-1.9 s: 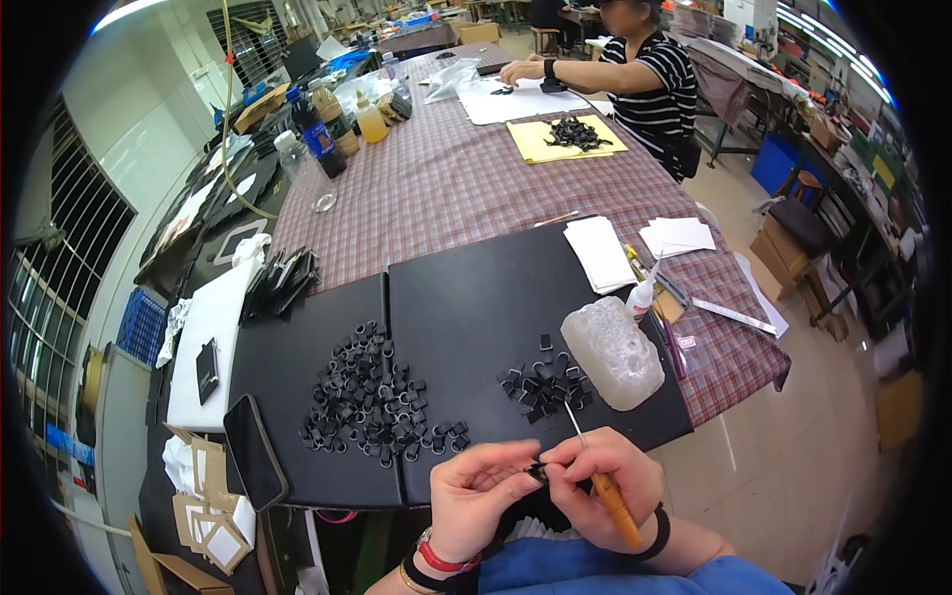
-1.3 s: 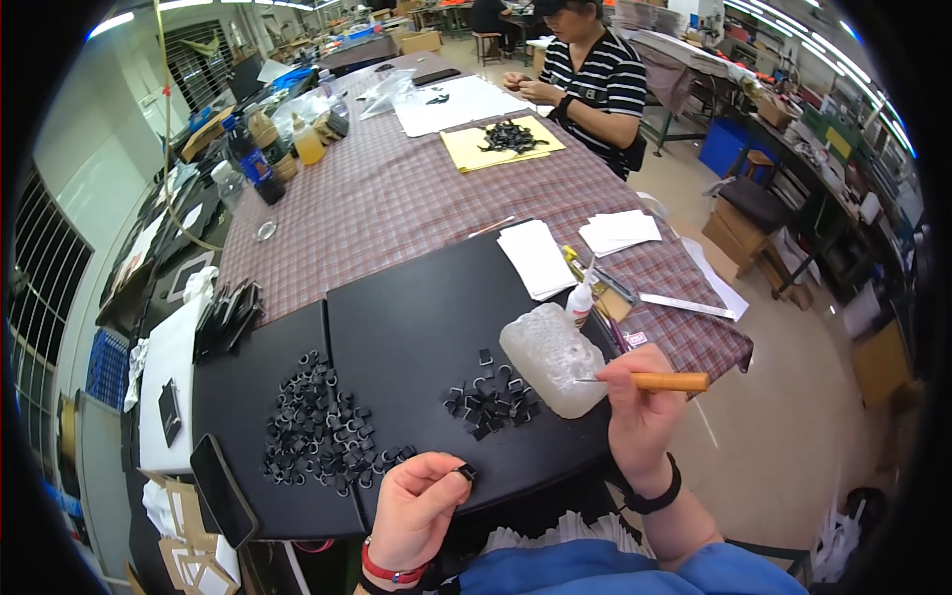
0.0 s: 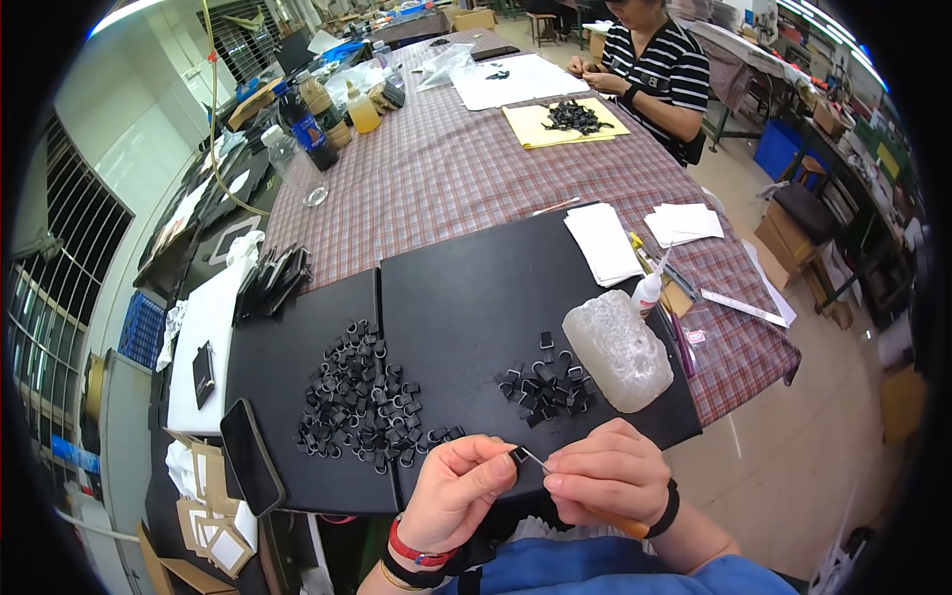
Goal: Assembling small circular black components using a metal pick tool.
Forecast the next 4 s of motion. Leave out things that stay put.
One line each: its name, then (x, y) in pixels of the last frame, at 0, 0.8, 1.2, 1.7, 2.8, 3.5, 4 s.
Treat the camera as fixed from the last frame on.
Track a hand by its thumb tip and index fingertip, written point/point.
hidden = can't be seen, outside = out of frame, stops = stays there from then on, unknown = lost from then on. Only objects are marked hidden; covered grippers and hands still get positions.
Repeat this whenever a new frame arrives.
metal pick with wooden handle: (589, 498) (600, 468) (601, 469) (598, 472) (585, 477) (564, 444) (577, 494)
small black loop with metal ring: (518, 455) (539, 464) (542, 466) (553, 475) (519, 460) (441, 440) (441, 440)
left hand: (502, 456)/(509, 461) (537, 473)/(533, 453) (543, 472)/(537, 454) (547, 477)/(542, 457) (508, 468)/(508, 461) (440, 477)/(448, 456) (486, 471)/(488, 436)
right hand: (551, 490)/(548, 482) (551, 470)/(554, 451) (553, 469)/(556, 454) (558, 467)/(572, 461) (552, 475)/(553, 471) (532, 429)/(555, 420) (551, 466)/(551, 455)

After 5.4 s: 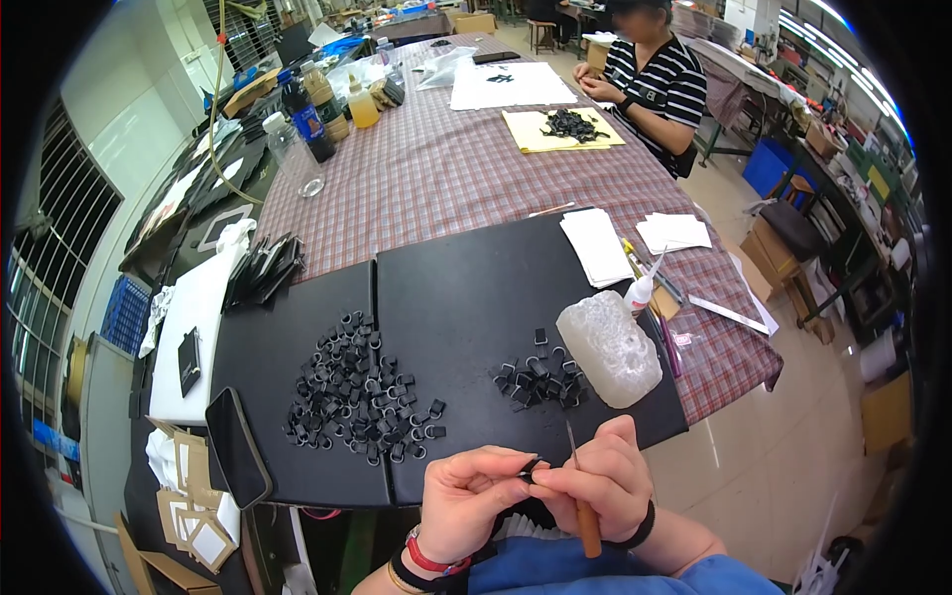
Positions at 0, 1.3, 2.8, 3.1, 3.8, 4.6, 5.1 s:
metal pick with wooden handle: (583, 498) (613, 483) (611, 453) (592, 450) (592, 455) stops
small black loop with metal ring: (528, 470) (517, 437) (525, 437) (536, 451) (545, 455) (547, 467) (547, 464)
left hand: (523, 486)/(523, 455) (501, 438)/(521, 432) (510, 443)/(524, 432) (530, 463)/(529, 441) (542, 460)/(536, 447) (545, 468)/(538, 458) (543, 465)/(538, 459)
right hand: (522, 485)/(537, 472) (577, 479)/(587, 469) (567, 453)/(574, 437) (556, 451)/(553, 431) (553, 455)/(558, 443) (556, 461)/(562, 447) (554, 455)/(563, 450)

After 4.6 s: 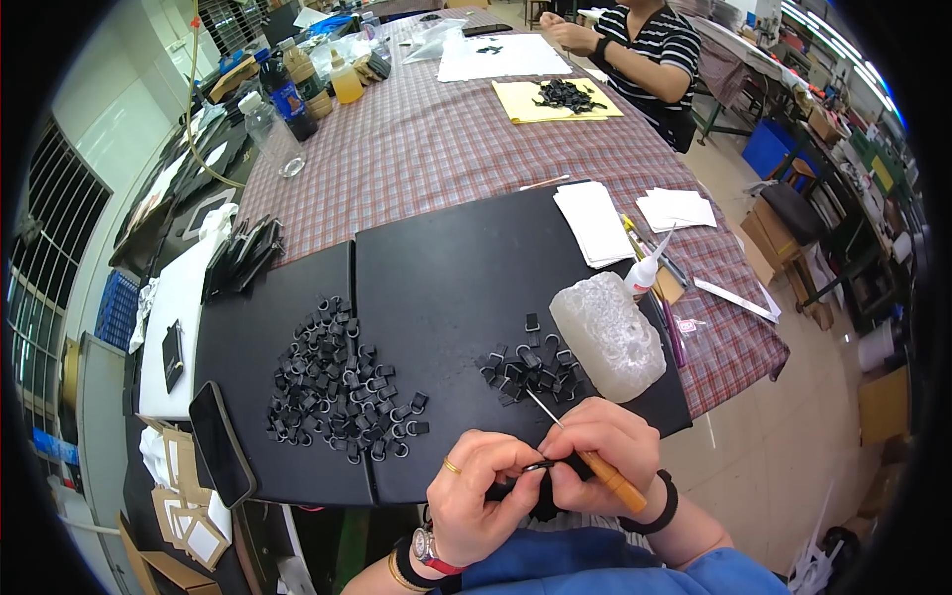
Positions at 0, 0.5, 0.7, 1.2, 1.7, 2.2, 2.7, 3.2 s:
metal pick with wooden handle: (591, 458) (586, 461) (570, 457) (567, 452) (570, 466) (557, 476) (506, 405) (506, 462)
small black loop with metal ring: (538, 466) (538, 463) (515, 455) (516, 454) (521, 465) (502, 470) hidden hidden
left hand: (536, 466)/(529, 456) (535, 463)/(528, 457) (511, 459)/(509, 450) (509, 457)/(511, 452) (516, 465)/(513, 455) (496, 482)/(493, 470) (437, 448)/(441, 431) (448, 440)/(431, 399)
right hand: (548, 460)/(555, 445) (546, 453)/(555, 448) (529, 464)/(539, 445) (525, 463)/(535, 444) (530, 472)/(545, 459) (518, 478)/(525, 465) (495, 397)/(490, 381) (476, 437)/(480, 445)

